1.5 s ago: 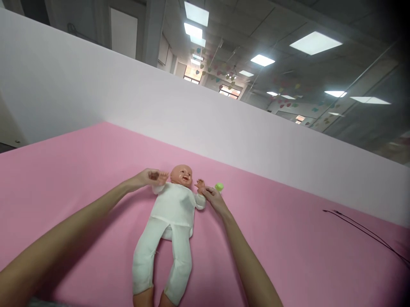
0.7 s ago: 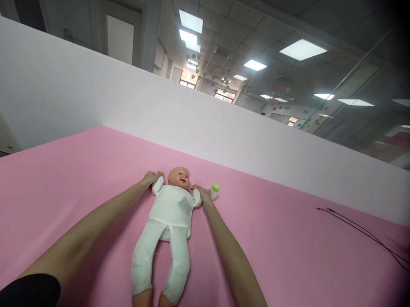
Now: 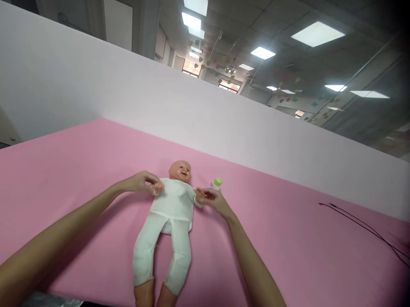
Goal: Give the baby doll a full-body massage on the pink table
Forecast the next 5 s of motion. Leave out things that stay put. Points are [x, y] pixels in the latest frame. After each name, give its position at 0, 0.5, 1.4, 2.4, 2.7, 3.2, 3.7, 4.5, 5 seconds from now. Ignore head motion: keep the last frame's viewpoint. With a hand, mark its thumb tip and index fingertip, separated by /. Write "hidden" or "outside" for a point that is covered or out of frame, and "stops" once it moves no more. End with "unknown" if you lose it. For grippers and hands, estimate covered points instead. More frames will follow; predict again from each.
left hand: [156, 192]/[159, 191] [164, 167]/[161, 172] [171, 167]/[164, 173] [132, 173]/[127, 179] [146, 173]/[149, 165] unknown
right hand: [199, 198]/[196, 191] [201, 179]/[197, 179] [197, 177]/[194, 182] [217, 198]/[221, 198] [218, 199]/[222, 195] [212, 186]/[214, 177] [201, 184]/[205, 166] [172, 210]/[174, 194] [183, 208]/[189, 194]

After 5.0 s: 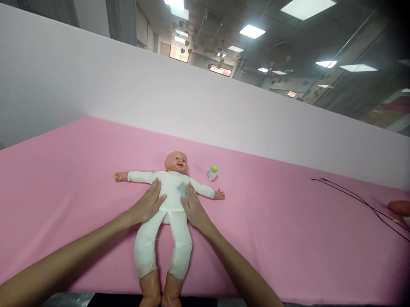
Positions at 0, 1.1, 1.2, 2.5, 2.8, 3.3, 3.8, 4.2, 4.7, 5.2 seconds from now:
left hand: [166, 195]/[161, 180] [187, 198]/[184, 182] [186, 190]/[182, 177] [178, 198]/[174, 182] [168, 194]/[162, 180] unknown
right hand: [182, 197]/[187, 184] [167, 199]/[169, 181] [172, 191]/[176, 176] [171, 198]/[172, 182] [184, 188]/[187, 178] [215, 191]/[219, 197] [220, 177]/[218, 180] [184, 181]/[185, 185] [218, 179]/[216, 183] [215, 176]/[214, 183]

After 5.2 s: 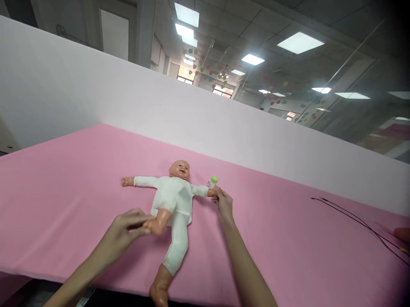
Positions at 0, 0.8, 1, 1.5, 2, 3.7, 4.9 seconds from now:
left hand: [151, 226]/[157, 221] [158, 211]/[161, 207] [127, 279]/[136, 272] [165, 198]/[168, 196] [129, 278]/[138, 269] [129, 276]/[137, 266] [138, 278]/[141, 280]
right hand: [214, 186]/[213, 193] [203, 189]/[203, 196] [219, 192]/[220, 199] [184, 197]/[187, 201] [221, 189]/[220, 196] [221, 191]/[221, 198] [214, 208]/[217, 205]

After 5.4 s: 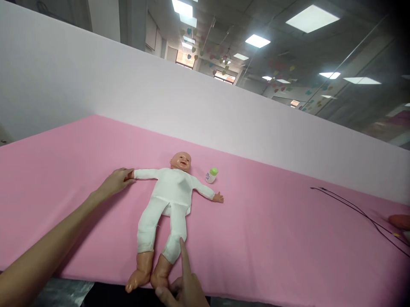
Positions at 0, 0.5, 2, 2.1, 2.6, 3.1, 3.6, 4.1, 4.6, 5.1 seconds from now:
left hand: [135, 177]/[136, 174] [142, 163]/[138, 167] [177, 173]/[171, 176] [175, 171]/[169, 173] [173, 167]/[167, 168] [162, 156]/[156, 161] [175, 171]/[168, 176] [171, 168]/[164, 169] [161, 162]/[153, 163] [172, 174]/[164, 173]

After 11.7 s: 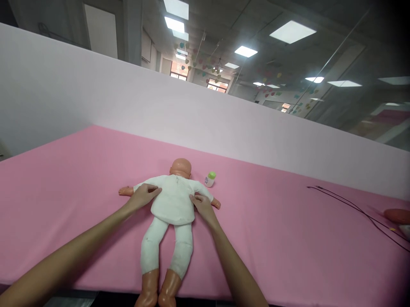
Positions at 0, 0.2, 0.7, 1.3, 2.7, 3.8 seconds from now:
right hand: [190, 192]/[188, 199] [188, 190]/[190, 183] [197, 195]/[203, 189] [208, 180]/[210, 172] [178, 171]/[184, 158] [184, 183]/[180, 188]

